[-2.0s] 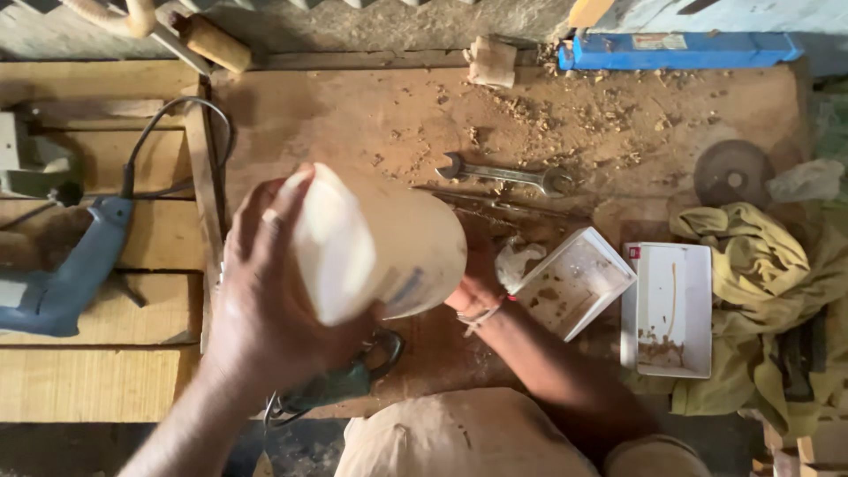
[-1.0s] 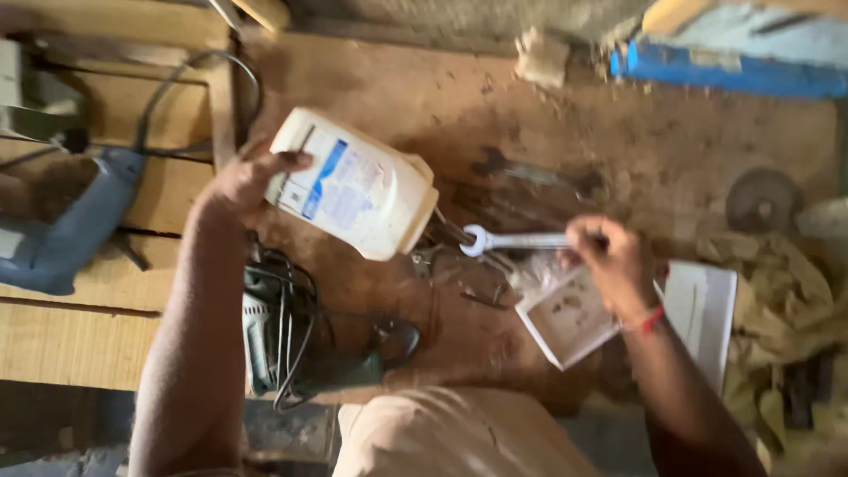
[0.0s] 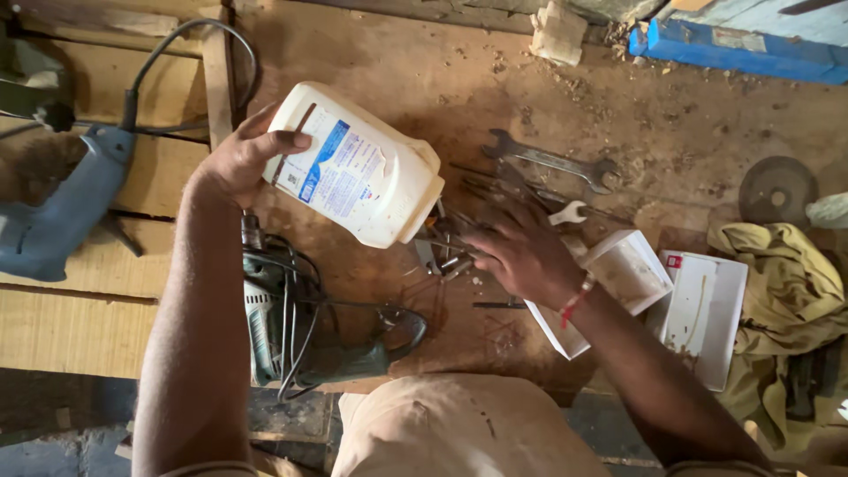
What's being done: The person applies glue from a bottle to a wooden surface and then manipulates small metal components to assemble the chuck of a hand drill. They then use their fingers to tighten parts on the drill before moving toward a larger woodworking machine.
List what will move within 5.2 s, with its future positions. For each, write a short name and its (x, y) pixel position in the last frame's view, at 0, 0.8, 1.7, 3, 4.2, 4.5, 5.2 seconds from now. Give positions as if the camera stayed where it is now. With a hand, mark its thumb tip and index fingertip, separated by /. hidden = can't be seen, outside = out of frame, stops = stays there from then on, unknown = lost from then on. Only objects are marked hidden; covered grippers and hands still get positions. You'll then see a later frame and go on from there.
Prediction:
white plastic jar: (352, 164) (360, 175) (310, 222) (391, 233) (313, 225) (299, 222) (289, 226)
bunch of small metal tools and bits: (457, 245) (459, 254) (472, 230) hidden (478, 251) (484, 245) (550, 267)
left hand: (302, 148)/(313, 104) (303, 159)/(308, 112) (311, 304)/(190, 128) (393, 310)/(317, 103) (253, 258)/(240, 157) (240, 254)/(228, 158) (212, 260)/(228, 187)
right hand: (482, 269)/(477, 242) (463, 225)/(474, 206) (460, 232)/(462, 211) (507, 209)/(478, 186) (537, 220)/(479, 230) (563, 228)/(507, 230) (496, 263)/(492, 227)

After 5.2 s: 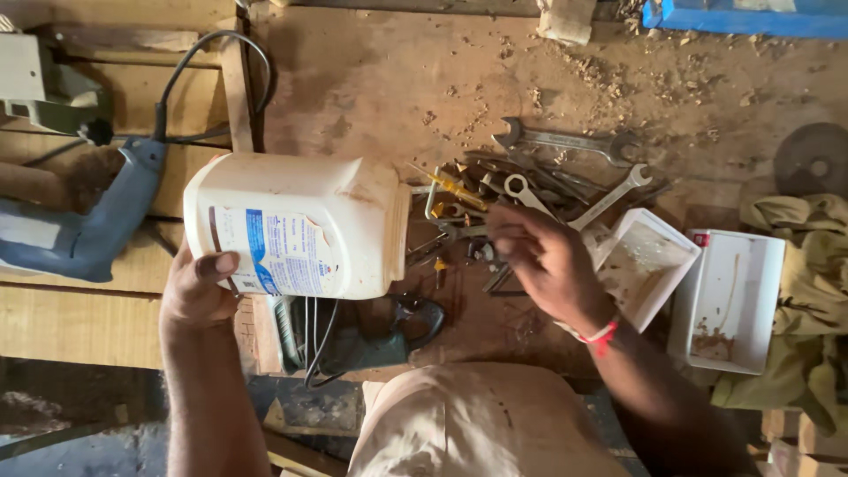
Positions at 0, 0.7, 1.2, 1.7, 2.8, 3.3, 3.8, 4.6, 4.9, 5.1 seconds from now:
white plastic jar: (297, 225) (288, 241) (334, 260) (356, 223) (477, 249) (381, 222) (418, 289) (332, 145) (296, 148) (296, 148)
steel drill bit: hidden hidden hidden (535, 236) hidden hidden hidden (566, 261) (549, 273) (552, 284)
steel twist drill bit: hidden hidden hidden hidden hidden (453, 133) (453, 133) (453, 133) (453, 133) (464, 163)
left hand: (226, 262)/(238, 193) (218, 280)/(243, 231) (274, 308)/(246, 197) (337, 272)/(268, 165) (450, 298)/(439, 139) (345, 265)/(277, 130) (426, 359)/(410, 226) (298, 93)/(293, 66) (403, 106)/(384, 96) (474, 133)/(455, 129)
right hand: (499, 248)/(493, 213) (435, 245)/(420, 221) (408, 263)/(411, 223) (531, 240)/(525, 236) (590, 243)/(580, 246) (600, 256)/(598, 252) (598, 260)/(596, 256) (619, 240)/(579, 224) (631, 250)/(552, 232) (640, 258)/(552, 235)

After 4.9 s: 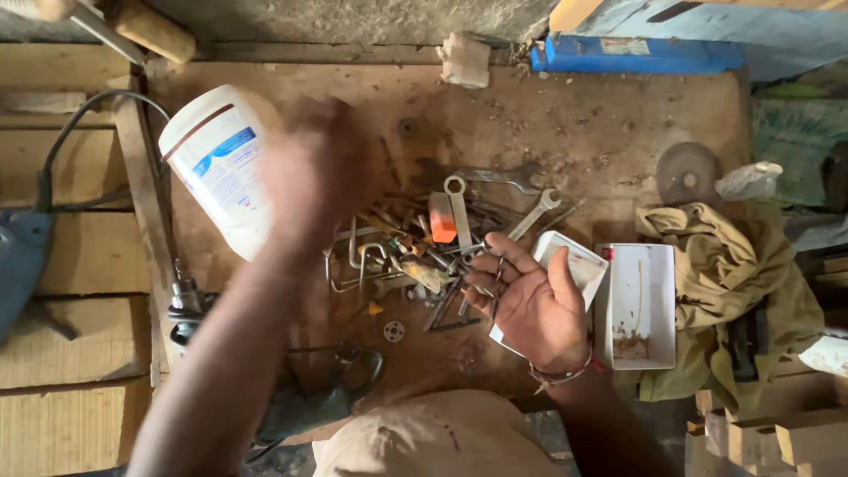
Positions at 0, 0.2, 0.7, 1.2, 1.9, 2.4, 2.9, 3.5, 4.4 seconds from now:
steel drill bit: (497, 281) (501, 290) (544, 300) (534, 354) (523, 397) (528, 403) (542, 387) (506, 352) hidden
steel twist drill bit: (390, 160) (404, 186) (448, 268) (511, 386) (523, 430) (529, 432) (466, 403) hidden hidden
left hand: (344, 133)/(324, 124) (414, 159)/(395, 156) (409, 171)/(412, 164) (501, 378)/(515, 353) (511, 417)/(513, 399) (520, 421)/(518, 402) (483, 393)/(482, 377) (493, 391)/(482, 359) (173, 368)/(170, 359)
right hand: (566, 251)/(495, 242) (574, 257)/(496, 244) (547, 302)/(535, 272) (548, 352)/(529, 329) (533, 397)/(519, 373) (540, 403)/(526, 382) (559, 391)/(549, 375) (525, 352)/(518, 343) (443, 358)/(442, 338)

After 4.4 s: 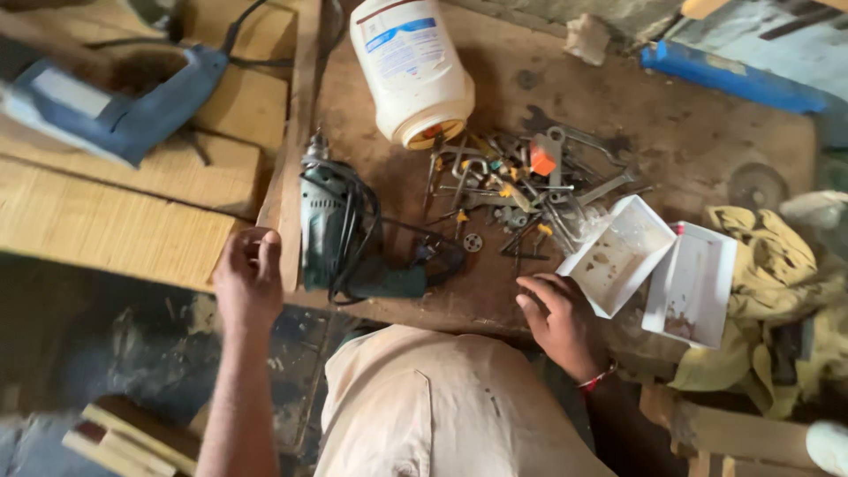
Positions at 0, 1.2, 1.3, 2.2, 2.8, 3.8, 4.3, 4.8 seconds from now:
dark green corded drill: (334, 228) (313, 247) (325, 263) (376, 304) (315, 405) outside outside outside
left hand: (274, 246)/(270, 243) (299, 247)/(279, 213) (313, 272)/(295, 233) (381, 348)/(362, 299) (332, 423)/(306, 353) outside outside outside
right hand: (518, 298)/(520, 281) (410, 306)/(409, 245) (400, 324)/(386, 260) (417, 315)/(407, 292) (507, 406)/(495, 406) outside/(479, 451) outside outside

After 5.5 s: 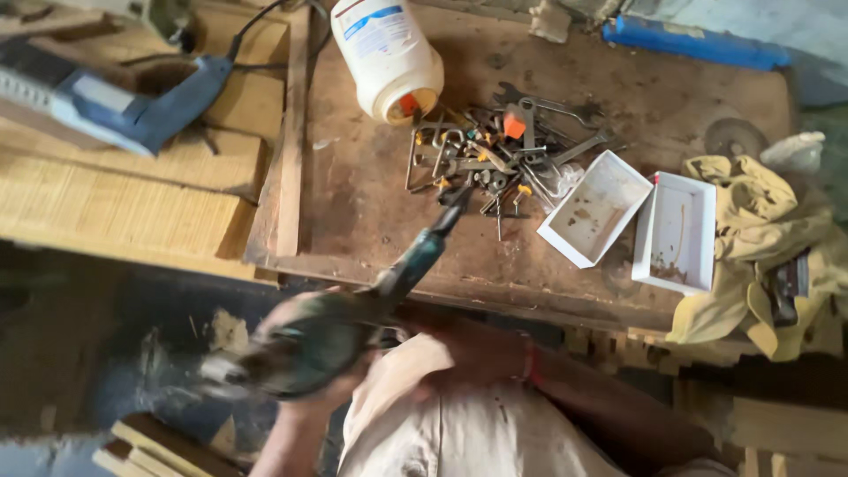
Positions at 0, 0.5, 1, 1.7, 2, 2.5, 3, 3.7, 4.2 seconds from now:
dark green corded drill: (315, 344) (271, 312) (304, 271) (362, 240) (360, 230) (379, 223) (393, 246) (383, 247) (404, 263)
metal chuck key: hidden hidden hidden (535, 206) (532, 209) (490, 202) (429, 191) (394, 211) (446, 261)
left hand: (347, 347)/(294, 307) (277, 319)/(251, 274) (342, 272)/(290, 252) (377, 256)/(336, 228) (379, 240)/(341, 216) (403, 268)/(387, 214) (394, 223)/(387, 212) (400, 243)/(378, 221) (449, 305)/(418, 271)
right hand: (426, 383)/(401, 322) (509, 370)/(504, 382) (518, 257)/(509, 237) (541, 197)/(534, 200) (540, 201)/(530, 197) (494, 255)/(487, 242) (436, 203)/(430, 189) (405, 219)/(397, 199) (455, 232)/(432, 254)

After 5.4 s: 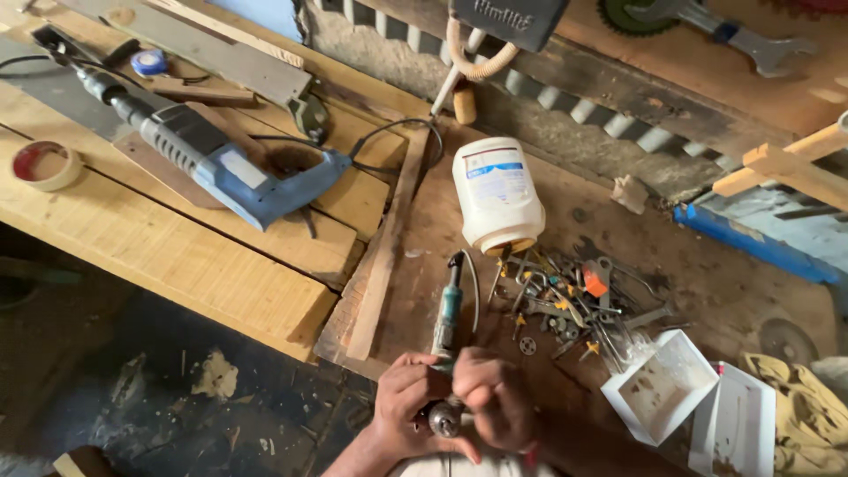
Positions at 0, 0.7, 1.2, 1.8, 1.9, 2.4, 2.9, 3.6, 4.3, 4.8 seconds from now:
dark green corded drill: (443, 384) (419, 367) (422, 375) (433, 359) (431, 355) (430, 356) (445, 369) (453, 369) (455, 374) (458, 387)
metal chuck key: hidden hidden hidden hidden hidden (572, 280) (591, 297) (528, 305) (492, 308) (494, 319)
left hand: (473, 452)/(447, 385) (435, 438)/(426, 375) (458, 445)/(422, 386) (461, 434)/(439, 373) (458, 434)/(437, 372) (458, 431)/(436, 369) (453, 440)/(460, 381) (453, 296)/(453, 310) (472, 339)/(446, 324) (477, 347)/(447, 328)
right hand: (480, 382)/(472, 382) (541, 283)/(532, 280) (539, 286)/(516, 275) (531, 308)/(526, 302) (535, 307)/(532, 298) (573, 286)/(572, 275) (599, 301)/(592, 294) (534, 310)/(526, 297) (497, 321)/(496, 303) (492, 329)/(494, 310)

